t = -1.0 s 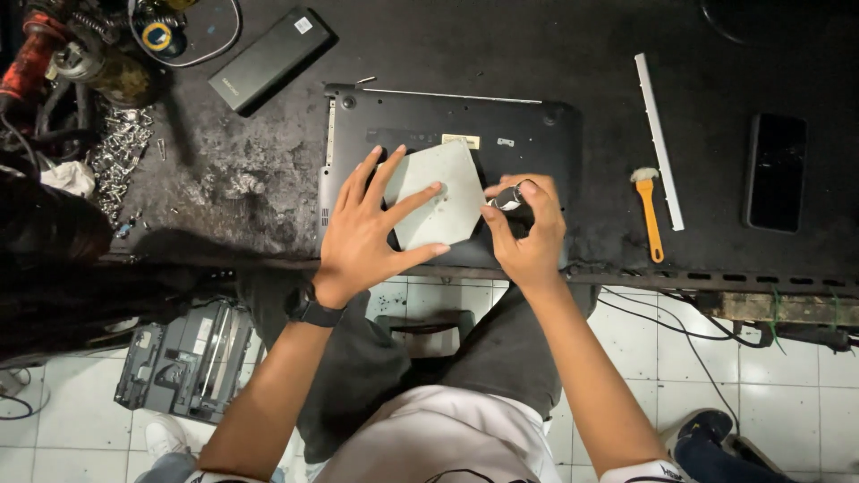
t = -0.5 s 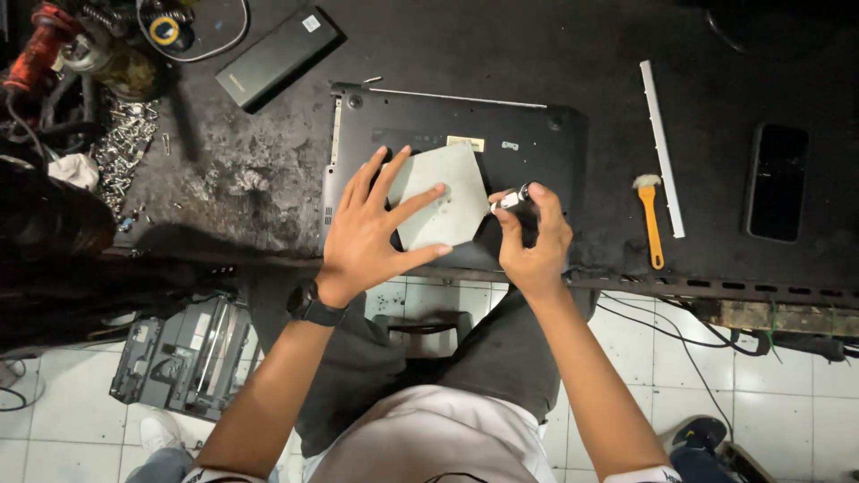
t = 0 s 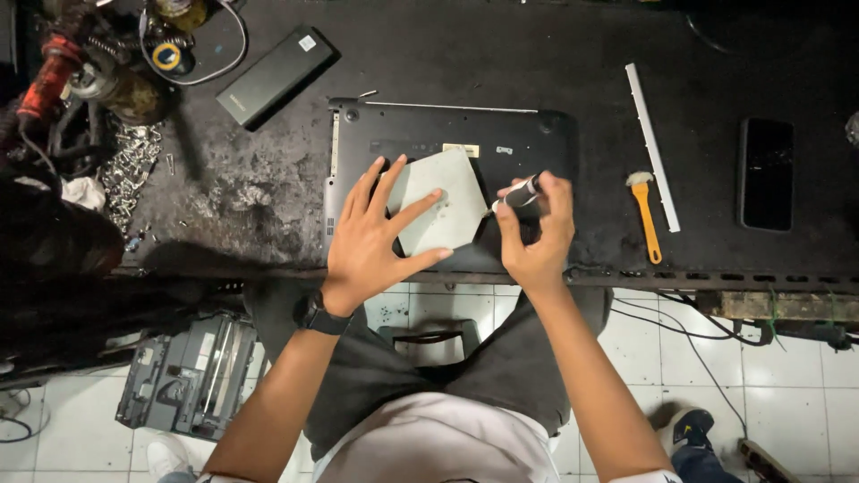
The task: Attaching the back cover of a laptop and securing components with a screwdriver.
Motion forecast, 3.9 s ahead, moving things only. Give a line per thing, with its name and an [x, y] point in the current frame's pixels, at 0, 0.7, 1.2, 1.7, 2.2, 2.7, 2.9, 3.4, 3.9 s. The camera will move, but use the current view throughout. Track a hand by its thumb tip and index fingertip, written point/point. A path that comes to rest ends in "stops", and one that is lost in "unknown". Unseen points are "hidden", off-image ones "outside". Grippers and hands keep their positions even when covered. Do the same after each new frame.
black and white screwdriver: [517, 195] [525, 194] [521, 196] [525, 196] [526, 197] [543, 186] [547, 182] [571, 176] [592, 182]
left hand: [451, 250]/[441, 193] [451, 251]/[441, 194] [452, 251]/[440, 196] [450, 252]/[439, 195] [449, 253]/[438, 197] [449, 256]/[437, 198] [447, 244]/[435, 194] [504, 207]/[499, 201] [521, 152]/[517, 148]
right hand: [504, 202]/[546, 173] [502, 201]/[557, 170] [500, 205]/[556, 176] [497, 206]/[560, 177] [502, 204]/[559, 174] [531, 189]/[595, 153] [535, 184]/[600, 151] [564, 180]/[626, 154] [586, 184]/[652, 170]

